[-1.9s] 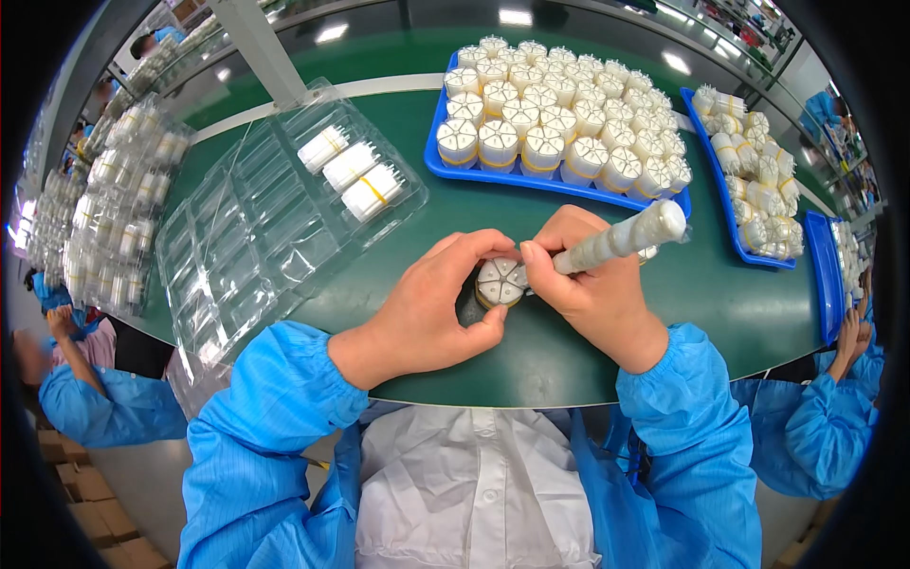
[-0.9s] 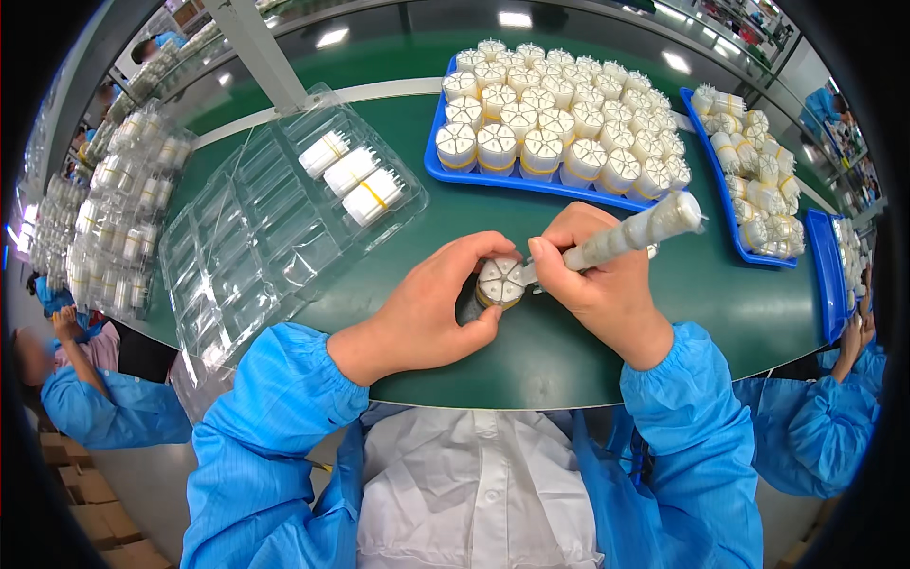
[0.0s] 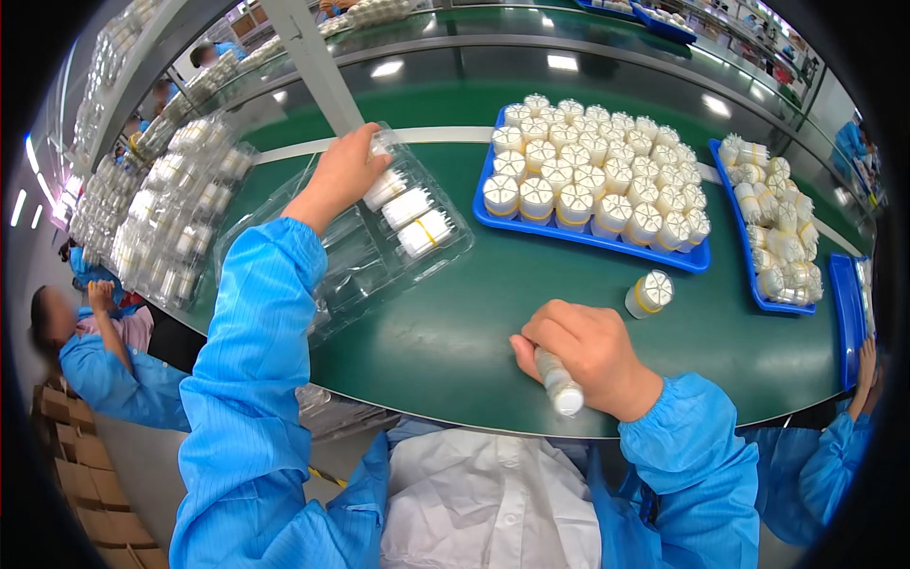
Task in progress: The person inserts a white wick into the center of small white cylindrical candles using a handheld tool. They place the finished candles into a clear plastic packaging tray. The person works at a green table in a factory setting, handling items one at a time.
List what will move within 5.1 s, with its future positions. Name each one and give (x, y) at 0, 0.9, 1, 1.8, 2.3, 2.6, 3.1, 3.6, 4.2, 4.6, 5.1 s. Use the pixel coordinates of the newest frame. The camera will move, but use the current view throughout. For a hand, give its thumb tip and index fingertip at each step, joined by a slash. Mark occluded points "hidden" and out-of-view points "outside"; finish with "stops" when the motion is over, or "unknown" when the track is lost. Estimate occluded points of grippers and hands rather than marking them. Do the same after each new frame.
tape-wrapped handheld tool: (557, 381) (705, 266) (699, 271) (691, 270) (686, 275) (670, 284) (671, 283) (670, 277) (648, 289) (639, 287) (634, 291)
white yellow-banded candle bundle: (378, 151) (394, 163) stops
white yellow-banded candle bundle: (650, 293) (584, 297) (583, 297) (586, 301) (585, 305) (586, 306) (588, 307) (589, 309) (406, 116) (374, 132) (374, 139)
left hand: (380, 152)/(376, 123) (582, 333)/(589, 279) (581, 335)/(588, 277) (578, 331)/(591, 279) (575, 331)/(590, 273) (577, 331)/(591, 270) (580, 335)/(594, 273) (574, 334)/(597, 271) (415, 137)/(405, 98) (378, 132)/(376, 120) (381, 136)/(380, 122)
right hand: (520, 346)/(541, 347) (641, 259)/(645, 268) (631, 265)/(637, 274) (621, 267)/(626, 280) (616, 274)/(624, 282) (602, 285)/(611, 288) (604, 284)/(614, 289) (607, 282)/(615, 286) (598, 287)/(613, 291) stops

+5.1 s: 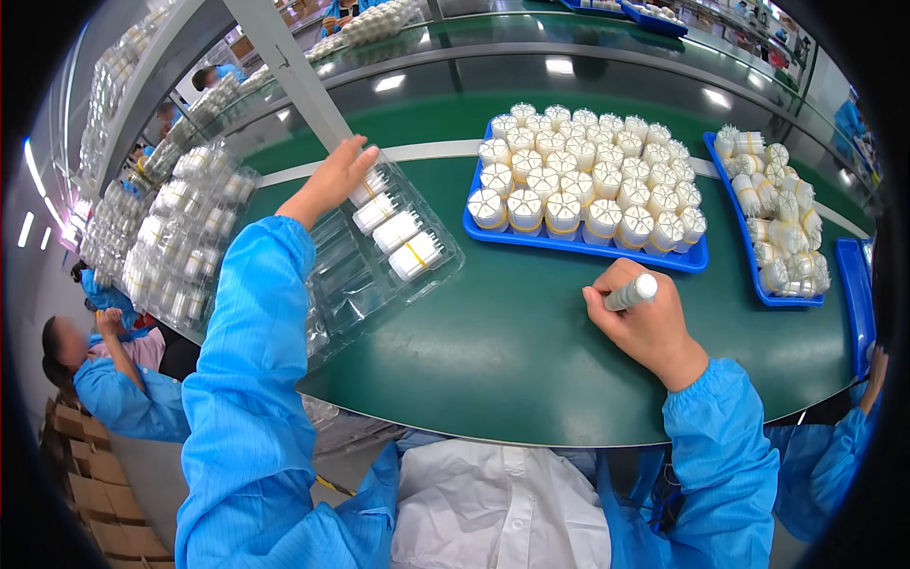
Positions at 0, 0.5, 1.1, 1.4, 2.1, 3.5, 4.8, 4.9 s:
tape-wrapped handheld tool: (627, 296) (618, 293) (677, 289) (664, 293) (661, 283) (674, 274) (633, 297) (632, 297)
white yellow-banded candle bundle: (486, 209) (486, 208) (565, 320) (567, 321) (572, 316) (574, 314) (354, 298) (354, 298)
left hand: (371, 156)/(370, 141) (485, 217)/(480, 178) (568, 351)/(576, 299) (575, 350)/(579, 294) (570, 338)/(584, 284) (563, 337)/(583, 269) (489, 200)/(493, 162) (499, 192)/(495, 157)
right hand: (587, 296)/(603, 296) (579, 303)/(597, 300) (603, 289)/(612, 294) (590, 300)/(601, 305) (597, 290)/(606, 293) (606, 281)/(614, 285) (585, 300)/(599, 299) (585, 301)/(598, 299)

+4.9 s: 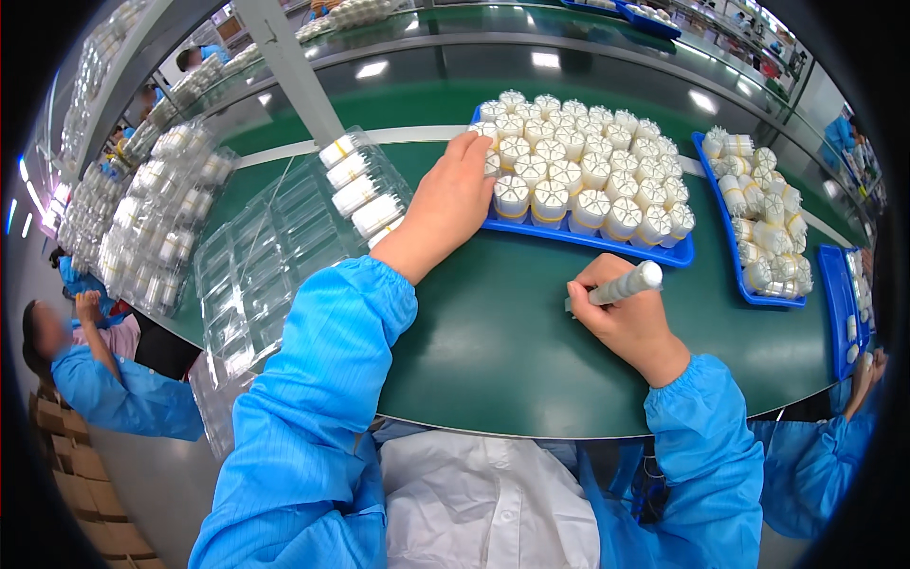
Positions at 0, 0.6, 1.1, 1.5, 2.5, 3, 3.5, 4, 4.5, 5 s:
tape-wrapped handheld tool: (619, 287) (660, 291) (657, 291) (647, 290) (651, 291) (652, 283) (652, 280) (631, 283) (673, 283) (655, 294)
white yellow-banded candle bundle: (489, 166) (548, 316) (551, 315) (551, 316) (554, 315) (556, 316) (360, 225) (338, 280) stops
white yellow-banded candle bundle: (510, 198) (510, 198) (510, 198) (510, 198) (510, 198) (510, 198) (510, 198) (512, 194) (556, 309) (558, 312)
left hand: (486, 177)/(484, 141) (549, 342)/(560, 290) (550, 340)/(562, 274) (541, 330)/(557, 262) (548, 338)/(561, 264) (552, 345)/(563, 272) (373, 255)/(359, 201) (499, 204)/(491, 164) (550, 333)/(564, 279) (554, 340)/(568, 284)
right hand: (571, 290)/(584, 288) (581, 291)/(590, 294) (580, 292)/(592, 299) (574, 293)/(586, 297) (578, 293)/(589, 292) (581, 288)/(590, 291) (594, 275)/(603, 288) (574, 288)/(584, 292) (593, 278)/(605, 281) (580, 289)/(591, 290)

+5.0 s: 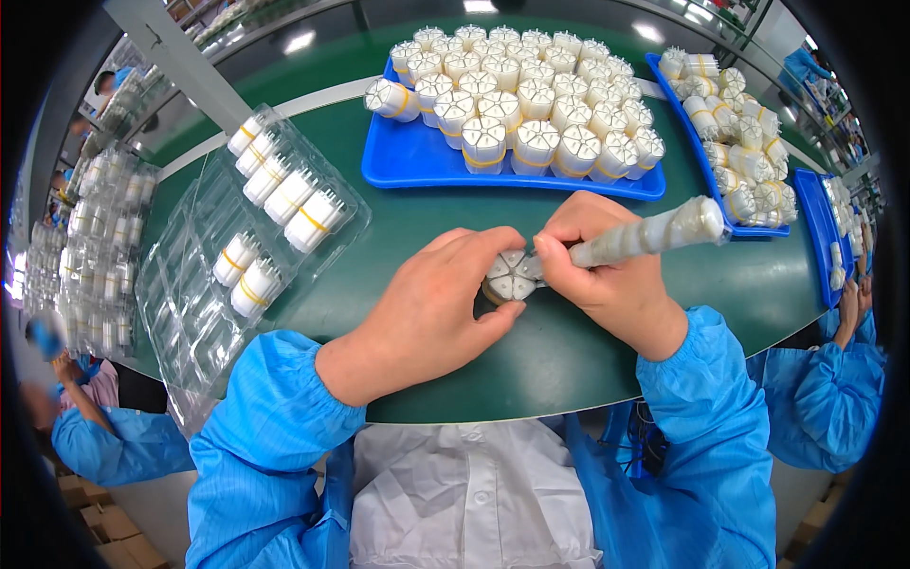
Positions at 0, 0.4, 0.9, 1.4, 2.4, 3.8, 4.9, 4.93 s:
tape-wrapped handheld tool: (628, 242) (637, 218) (633, 213) (616, 217) (620, 207) (627, 223) (631, 232) (631, 232)
white yellow-banded candle bundle: (510, 276) (509, 270) (506, 268) (508, 268) (512, 265) (224, 229) stops
white yellow-banded candle bundle: (391, 100) (391, 100) (391, 100) (391, 100) (391, 100) (422, 141) (511, 285) (510, 285)
left hand: (512, 307)/(519, 240) (511, 296)/(517, 222) (508, 292)/(511, 214) (500, 286)/(506, 204) (510, 293)/(522, 210) (430, 160)/(424, 109) (518, 318)/(517, 252) (516, 317)/(518, 250)
right hand: (533, 246)/(548, 245) (546, 227)/(559, 231) (542, 231)/(556, 229) (537, 233)/(550, 232) (542, 228)/(554, 229) (543, 228)/(555, 232) (539, 243)/(552, 248) (539, 243)/(553, 247)

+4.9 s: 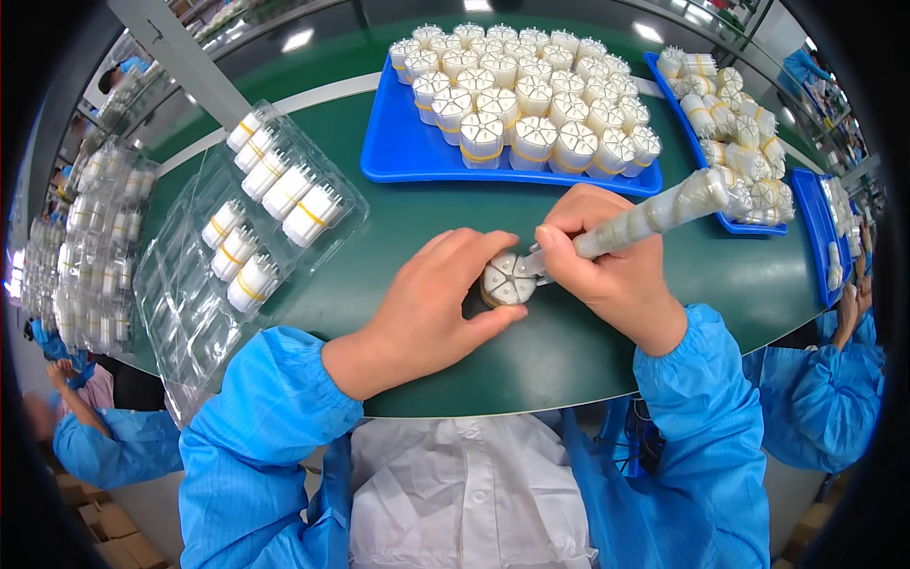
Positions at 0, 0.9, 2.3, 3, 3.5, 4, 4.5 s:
tape-wrapped handheld tool: (628, 228) (620, 225) (627, 206) (562, 227) (549, 222) (595, 157) (576, 186)
white yellow-banded candle bundle: (508, 280) (504, 279) (503, 273) (285, 216) (184, 193) stops
white yellow-banded candle bundle: (482, 139) (482, 139) (482, 139) (482, 139) (485, 137) (469, 250) (474, 260)
left hand: (514, 312)/(516, 245) (508, 310)/(513, 225) (507, 305)/(514, 230) (237, 175)/(231, 146) (498, 155)/(470, 112) (478, 281)/(471, 217) (487, 286)/(483, 221)
right hand: (537, 238)/(550, 242) (528, 244)/(541, 246) (543, 224)/(555, 229) (513, 245)/(529, 240) (503, 252)/(523, 249) (512, 171)/(518, 186) (490, 213)/(504, 217)

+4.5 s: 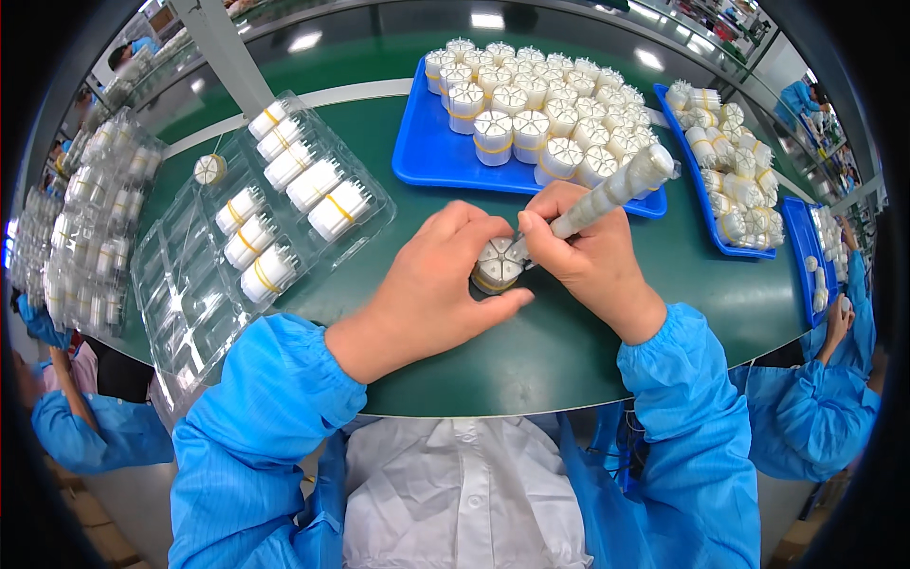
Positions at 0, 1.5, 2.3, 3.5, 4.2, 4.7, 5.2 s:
tape-wrapped handheld tool: (597, 202) (623, 203) (602, 212) (583, 223) (573, 231) (542, 244) (558, 208)
white yellow-banded candle bundle: (498, 265) (503, 261) (501, 266) (231, 183) (233, 167) (229, 185) (229, 185)
white yellow-banded candle bundle: (492, 138) (492, 138) (492, 138) (492, 138) (492, 138) (492, 138) (481, 197)
left hand: (508, 291)/(510, 228) (504, 291)/(505, 214) (498, 293)/(514, 220) (208, 177)/(208, 140) (244, 173)/(241, 159) (395, 115)/(394, 98) (486, 222)/(487, 163)
right hand: (519, 221)/(530, 226) (542, 212)/(550, 222) (524, 228)/(534, 232) (524, 233)/(539, 239) (515, 242)/(530, 243) (497, 263)/(517, 256) (511, 239)/(521, 237)

